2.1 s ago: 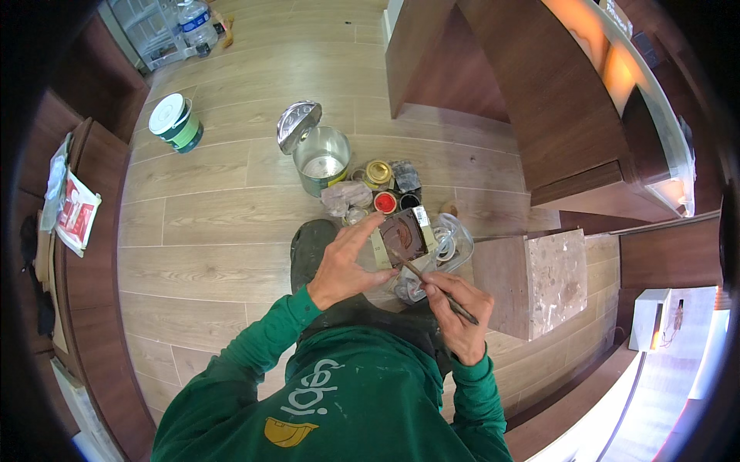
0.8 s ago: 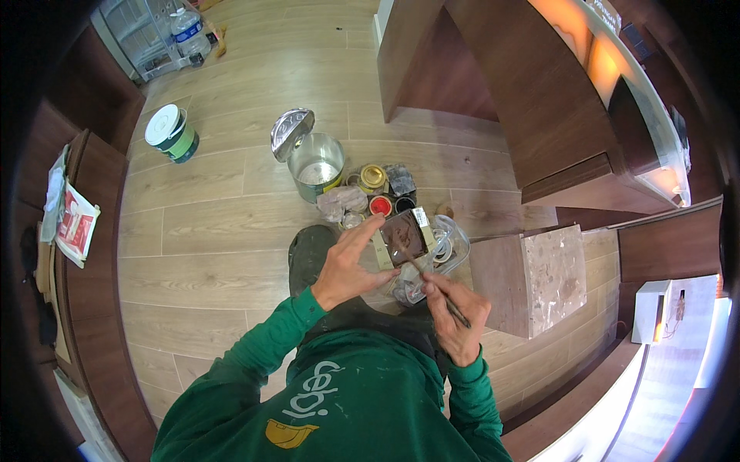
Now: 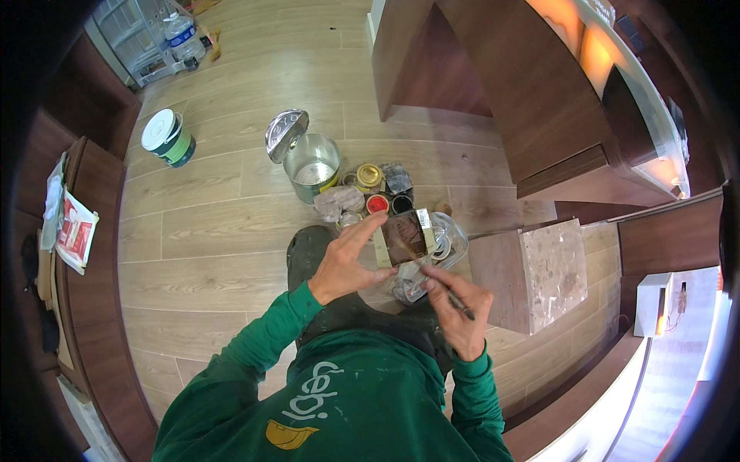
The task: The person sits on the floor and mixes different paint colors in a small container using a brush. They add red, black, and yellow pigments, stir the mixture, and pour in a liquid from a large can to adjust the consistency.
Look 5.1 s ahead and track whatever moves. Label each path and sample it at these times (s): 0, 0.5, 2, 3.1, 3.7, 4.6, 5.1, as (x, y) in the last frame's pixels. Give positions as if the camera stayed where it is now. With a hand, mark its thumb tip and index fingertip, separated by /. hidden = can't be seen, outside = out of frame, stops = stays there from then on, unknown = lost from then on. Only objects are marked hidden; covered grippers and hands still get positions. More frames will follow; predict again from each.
small square paint mixing container: (405, 238) (398, 234) (397, 240) (400, 224) (400, 221) (370, 237) (395, 228)
thin paintbrush: (437, 280) (441, 274) (454, 268) (465, 286) (463, 294) (419, 235) (435, 230)
left hand: (390, 272)/(384, 214) (387, 267)/(381, 212) (381, 271)/(382, 215) (387, 263)/(379, 199) (389, 260)/(378, 196) (352, 270)/(356, 207) (305, 174)/(297, 188)
right hand: (434, 289)/(431, 275) (442, 291)/(442, 278) (456, 273)/(451, 265) (477, 301)/(475, 287) (471, 316)/(471, 303) (399, 224)/(389, 231) (418, 219)/(414, 220)

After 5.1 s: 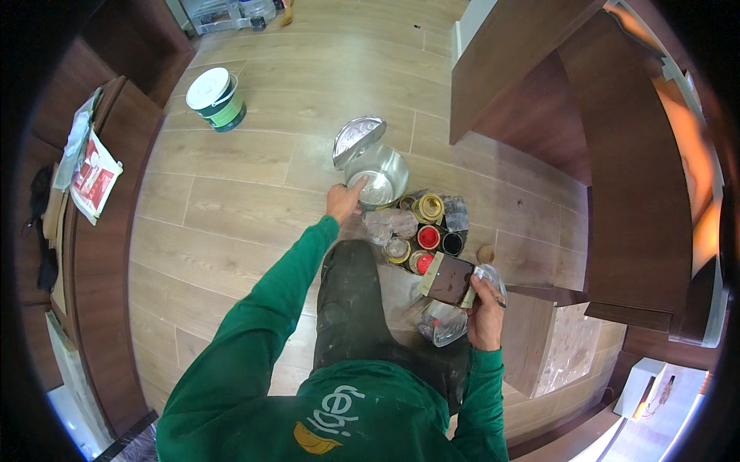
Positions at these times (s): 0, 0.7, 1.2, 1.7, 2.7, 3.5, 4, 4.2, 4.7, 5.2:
small square paint mixing container: (450, 280) (421, 265) (414, 262) (413, 249) (413, 247) (419, 247) (419, 243) (420, 245) (420, 240) (418, 235)
thin paintbrush: (488, 295) (465, 280) (463, 270) (470, 259) (473, 252) (477, 254) (479, 251) (480, 255) (481, 250) (478, 245)
large green and yellow metal can with bent lid: (375, 172) (391, 153) (410, 148) (425, 135) (440, 126) (450, 123) (454, 123) stops
left hand: (363, 184)/(349, 194) (335, 151)/(330, 142) (336, 155)/(344, 113) (334, 147)/(354, 92) (348, 152)/(359, 79) (372, 154)/(370, 78) (377, 158)/(375, 75) (376, 157)/(374, 75) (376, 154)/(376, 69) (373, 152)/(373, 66)
right hand: (475, 278)/(470, 277) (451, 260)/(441, 257) (446, 255)/(431, 249) (452, 241)/(435, 234) (451, 232)/(437, 230) (458, 232)/(444, 228) (460, 233)/(440, 222) (459, 232)/(447, 224) (459, 232)/(448, 218) (455, 228)/(450, 211)

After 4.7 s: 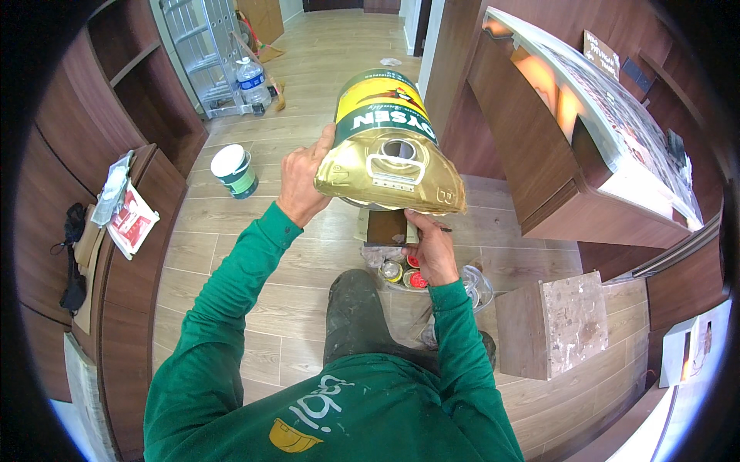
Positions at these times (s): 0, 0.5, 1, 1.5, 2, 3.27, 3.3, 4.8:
small square paint mixing container: (386, 226) (387, 226) (387, 225) (387, 225) (386, 224) (383, 228) (383, 228) (505, 322)
thin paintbrush: (432, 225) (432, 224) (432, 223) (433, 223) (433, 222) (430, 226) (430, 226) (534, 330)
large green and yellow metal can with bent lid: (386, 141) (386, 140) (386, 140) (387, 139) (386, 138) (379, 144) (379, 144) (469, 200)
left hand: (342, 166)/(332, 121) (340, 164)/(330, 119) (343, 164)/(330, 119) (344, 164)/(332, 118) (342, 163)/(331, 118) (339, 166)/(327, 124) (338, 165)/(327, 124) (463, 206)/(456, 217)
right hand: (410, 212)/(404, 210) (409, 213)/(406, 207) (410, 212)/(407, 206) (410, 212)/(408, 205) (409, 210)/(409, 205) (408, 212)/(402, 210) (407, 211)/(401, 211) (523, 318)/(519, 317)

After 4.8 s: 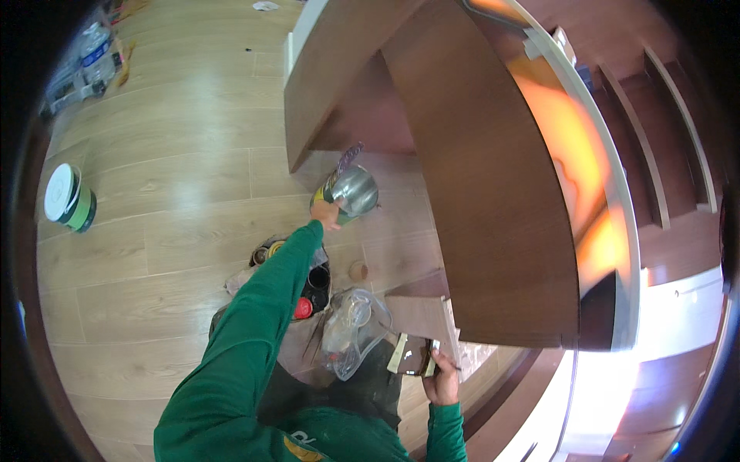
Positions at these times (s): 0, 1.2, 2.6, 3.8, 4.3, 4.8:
small square paint mixing container: (414, 356) (430, 387) (401, 365) (399, 357) stops
thin paintbrush: (447, 363) (488, 414) (451, 390) (439, 382) (447, 381) (438, 392)
left hand: (341, 200)/(332, 211) (404, 411)/(426, 372) (384, 389)/(390, 352) (382, 381)/(387, 344) stops
right hand: (434, 353)/(428, 347) (501, 414)/(483, 401) (454, 398)/(453, 389) (440, 389)/(438, 383) stops

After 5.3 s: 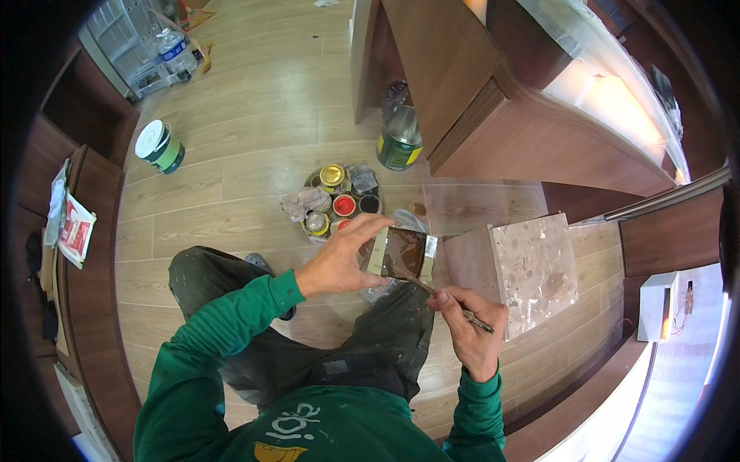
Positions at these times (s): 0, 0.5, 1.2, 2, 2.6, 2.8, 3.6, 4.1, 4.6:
small square paint mixing container: (404, 254) (402, 250) (403, 250) (405, 259) (405, 262) (404, 264) (404, 272) (404, 245) (405, 242)
thin paintbrush: (442, 299) (447, 282) (436, 294) (444, 297) (450, 298) (444, 308) (454, 292) (464, 286) (453, 289)
left hand: (383, 283)/(394, 221) (383, 278)/(391, 219) (382, 278)/(393, 219) (382, 283)/(400, 226) (380, 286)/(401, 230) (380, 287)/(401, 231) (376, 295)/(405, 240) (382, 275)/(392, 216) (389, 273)/(390, 212)
right hand: (442, 296)/(440, 293) (445, 285)/(445, 281) (439, 282)/(436, 282) (450, 286)/(447, 286) (452, 290)/(449, 287) (452, 305)/(450, 299) (450, 301)/(449, 293) (458, 291)/(455, 290) (452, 298)/(451, 292)

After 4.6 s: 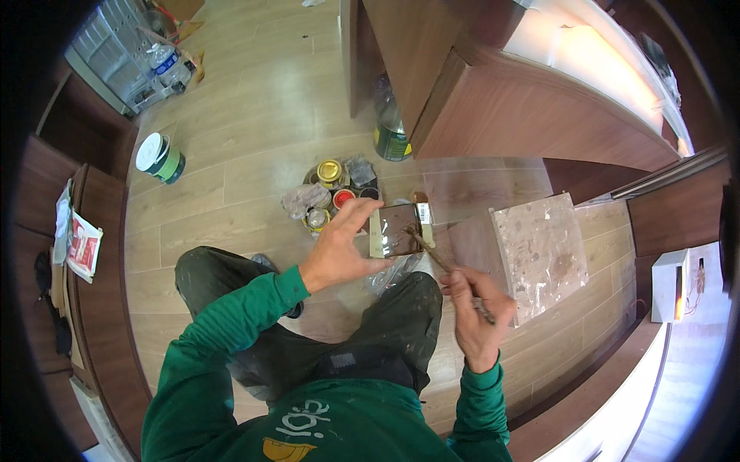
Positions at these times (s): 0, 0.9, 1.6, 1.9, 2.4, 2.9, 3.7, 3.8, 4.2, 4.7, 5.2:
small square paint mixing container: (400, 230) (394, 209) (387, 198) (375, 192) (368, 190) (376, 198) (389, 213) (390, 215) (369, 215) (287, 169) (129, 80)
thin paintbrush: (451, 275) (454, 279) (441, 288) (427, 270) (440, 266) (450, 273) (438, 264) (439, 272) (437, 281) (339, 251) (127, 101)
left hand: (387, 262)/(382, 201) (387, 248)/(367, 185) (380, 235)/(357, 179) (371, 231)/(346, 176) (363, 228)/(341, 173) (369, 232)/(347, 175) (374, 248)/(365, 188) (375, 249)/(366, 190) (361, 253)/(342, 191) (290, 210)/(258, 148) (122, 120)/(117, 85)
right hand: (450, 284)/(449, 278) (469, 286)/(461, 278) (435, 291)/(434, 276) (426, 281)/(423, 265) (439, 274)/(435, 257) (459, 281)/(452, 263) (445, 269)/(441, 257) (446, 268)/(439, 258) (446, 289)/(440, 274) (350, 272)/(349, 251) (114, 104)/(140, 101)

